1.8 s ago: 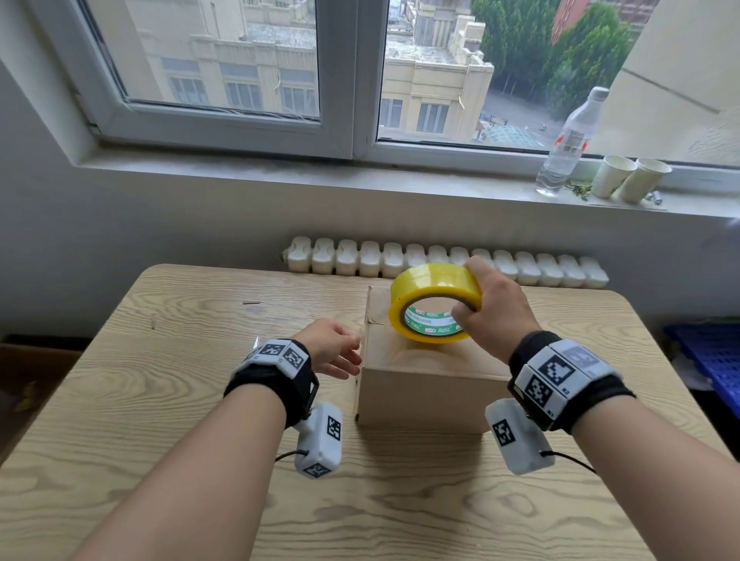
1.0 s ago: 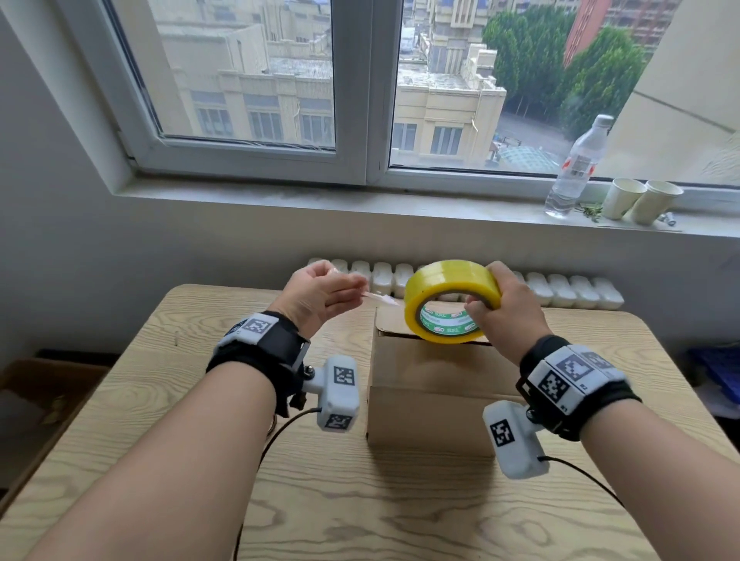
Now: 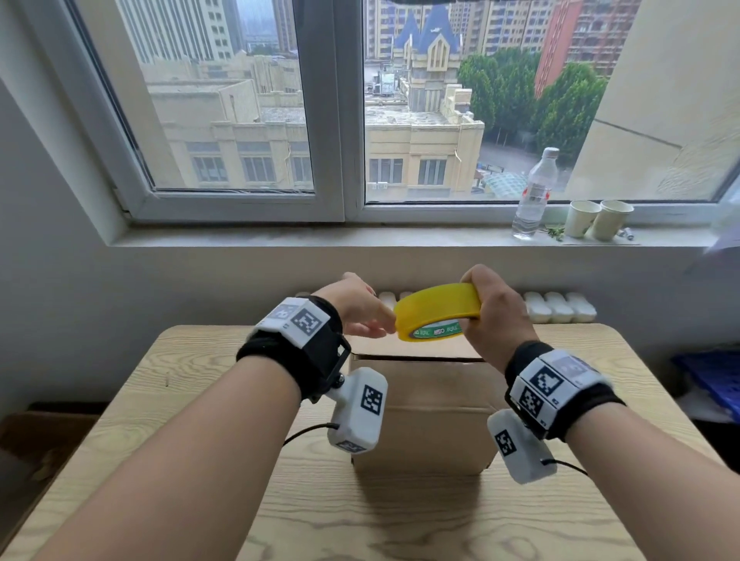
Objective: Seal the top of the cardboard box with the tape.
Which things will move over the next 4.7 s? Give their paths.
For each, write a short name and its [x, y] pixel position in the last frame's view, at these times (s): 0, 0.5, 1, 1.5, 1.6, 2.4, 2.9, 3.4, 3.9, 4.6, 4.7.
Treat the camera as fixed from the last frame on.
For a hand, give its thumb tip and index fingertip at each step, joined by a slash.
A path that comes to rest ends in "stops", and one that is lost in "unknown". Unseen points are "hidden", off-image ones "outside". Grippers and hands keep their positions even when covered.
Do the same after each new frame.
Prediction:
yellow roll of packing tape: [438, 311] [439, 309] [434, 316] [427, 327] [425, 327] [434, 297] [429, 297] [431, 297] [430, 291] [418, 300] [419, 300]
left hand: [394, 331]/[380, 298] [405, 326]/[394, 306] [408, 332]/[400, 325] [418, 284]/[414, 289] [424, 274]/[416, 278] [417, 271]/[388, 249] [402, 269]/[401, 262] [417, 235]/[392, 209] [380, 257]/[348, 224] [354, 255]/[320, 252] [350, 254]/[331, 256]
right hand: [467, 312]/[463, 295] [471, 314]/[462, 294] [460, 308]/[453, 296] [453, 310]/[442, 298] [450, 312]/[435, 297] [427, 302]/[456, 280] [432, 298]/[448, 280] [430, 295]/[448, 278] [440, 289]/[451, 271] [436, 305]/[435, 287] [433, 303]/[434, 285]

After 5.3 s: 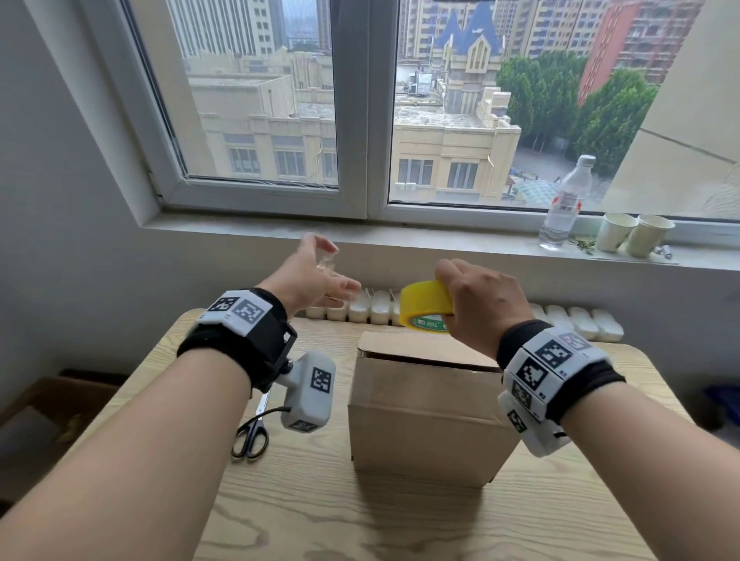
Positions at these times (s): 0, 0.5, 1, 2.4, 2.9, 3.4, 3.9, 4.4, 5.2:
yellow roll of packing tape: [429, 307] [428, 305] [423, 304] [445, 348] [456, 342] [450, 354] [439, 357] stops
left hand: [343, 280]/[335, 256] [378, 260]/[356, 271] [380, 286]/[348, 266] [352, 341]/[329, 319] [338, 326]/[314, 305] [336, 339]/[311, 315] [338, 372]/[317, 352] [346, 378]/[328, 360] [362, 390]/[340, 378]
right hand: [442, 306]/[443, 289] [439, 304]/[438, 284] [434, 301]/[433, 284] [450, 333]/[442, 324] [451, 323]/[449, 317] [448, 342]/[447, 335] [432, 339]/[413, 318] [426, 338]/[405, 323] [422, 342]/[405, 324]

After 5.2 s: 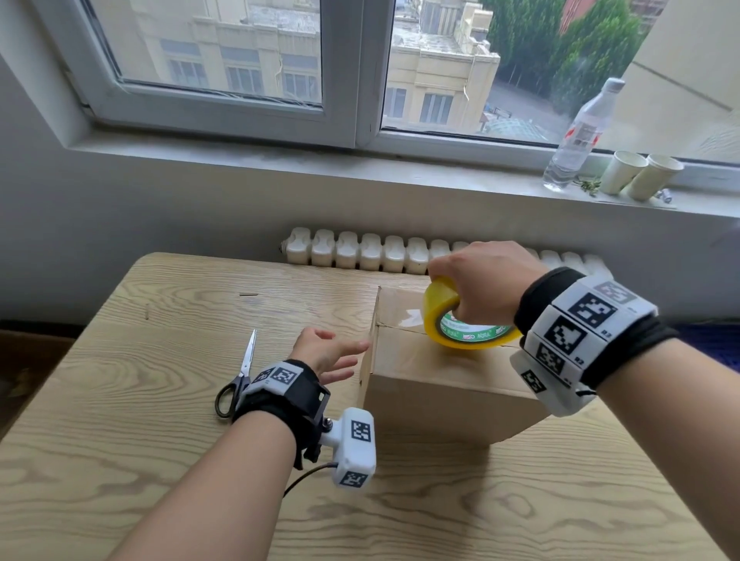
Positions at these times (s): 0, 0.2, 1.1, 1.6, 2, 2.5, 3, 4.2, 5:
yellow roll of packing tape: [468, 313] [467, 314] [467, 314] [467, 314] [466, 314] [467, 314] [469, 317] [484, 309] [489, 308]
left hand: [367, 346]/[339, 333] [365, 339]/[340, 334] [339, 352]/[338, 348] [310, 331]/[325, 348] [279, 344]/[290, 339] [358, 317]/[360, 324] [376, 290]/[376, 288] [425, 366]/[425, 289] [423, 390]/[429, 290]
right hand: [449, 296]/[425, 275] [444, 299]/[426, 274] [443, 300]/[429, 277] [441, 300]/[428, 277] [443, 299]/[426, 275] [442, 302]/[427, 278] [446, 303]/[436, 282] [502, 298]/[493, 278] [494, 303]/[495, 271]

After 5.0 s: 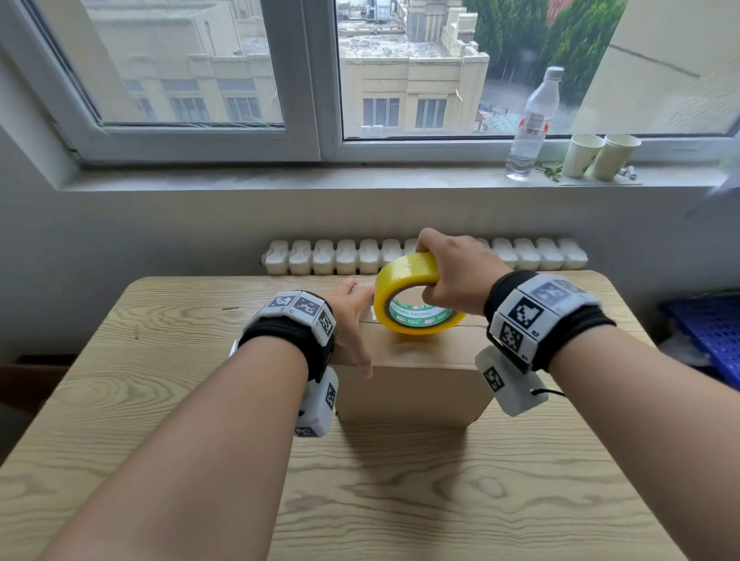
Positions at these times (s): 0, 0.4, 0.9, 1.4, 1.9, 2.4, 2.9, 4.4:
yellow roll of packing tape: [419, 294] [421, 294] [483, 296] [573, 290] [449, 310] [421, 327] [438, 305] [483, 300]
left hand: [370, 377]/[379, 285] [370, 379]/[376, 284] [365, 375]/[382, 282] [361, 371]/[369, 278] [370, 373]/[376, 278] [366, 375]/[373, 279] [370, 375]/[377, 280] [382, 312]/[376, 313]
right hand: [424, 289]/[420, 259] [440, 284]/[421, 266] [496, 281]/[481, 263] [595, 280]/[576, 266] [451, 297]/[449, 296] [412, 324]/[425, 324] [421, 298]/[433, 295] [478, 301]/[493, 306]

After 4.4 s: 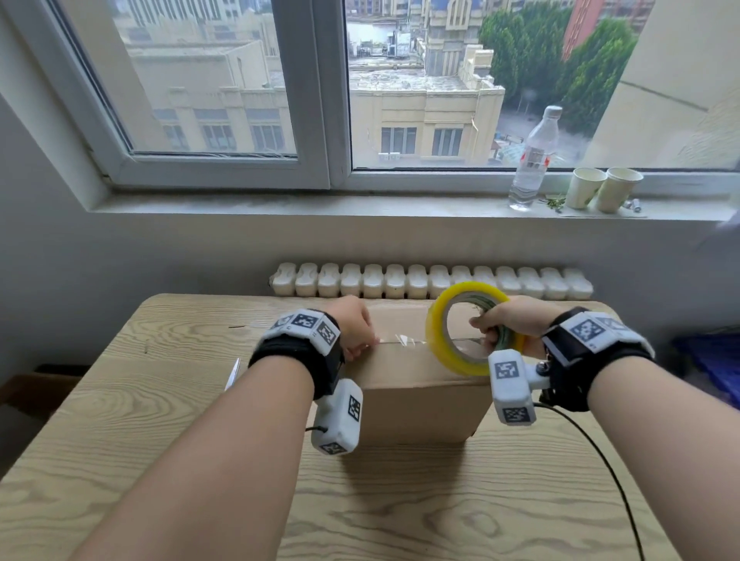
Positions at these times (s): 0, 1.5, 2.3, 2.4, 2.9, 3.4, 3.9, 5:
yellow roll of packing tape: [474, 329] [426, 291] [415, 281] [414, 280] [405, 270] [404, 270] [413, 271] [408, 295]
left hand: [375, 336]/[369, 337] [436, 243]/[446, 259] [411, 227]/[419, 245] [410, 224]/[416, 245] [400, 220]/[402, 238] [404, 225]/[410, 243] [402, 212]/[404, 241] [436, 224]/[422, 261]
right hand: [469, 329]/[483, 335] [473, 268]/[431, 271] [424, 240]/[425, 231] [420, 242]/[423, 236] [410, 241]/[413, 224] [408, 246]/[408, 217] [432, 240]/[430, 252] [425, 267]/[419, 274]

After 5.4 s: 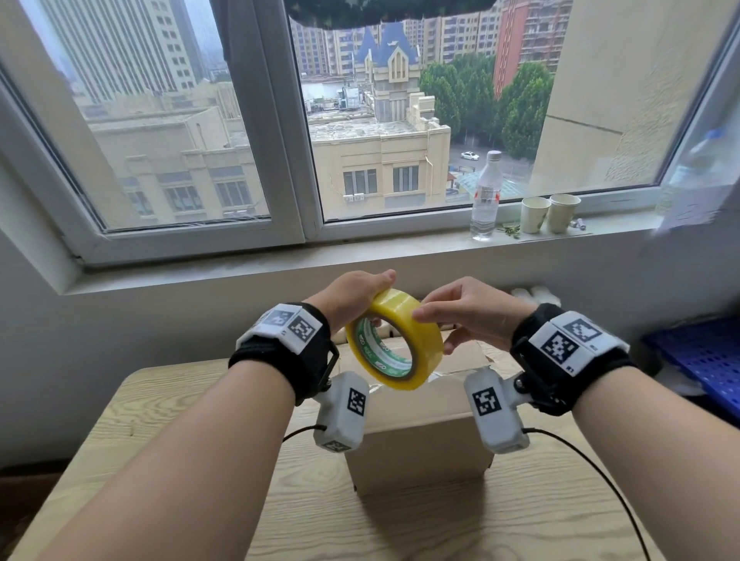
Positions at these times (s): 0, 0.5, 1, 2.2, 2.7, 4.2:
left hand: [396, 268]/[392, 300] [401, 269]/[395, 302] [411, 273]/[403, 308] [417, 272]/[409, 303] [412, 265]/[410, 295] [407, 281]/[399, 311]

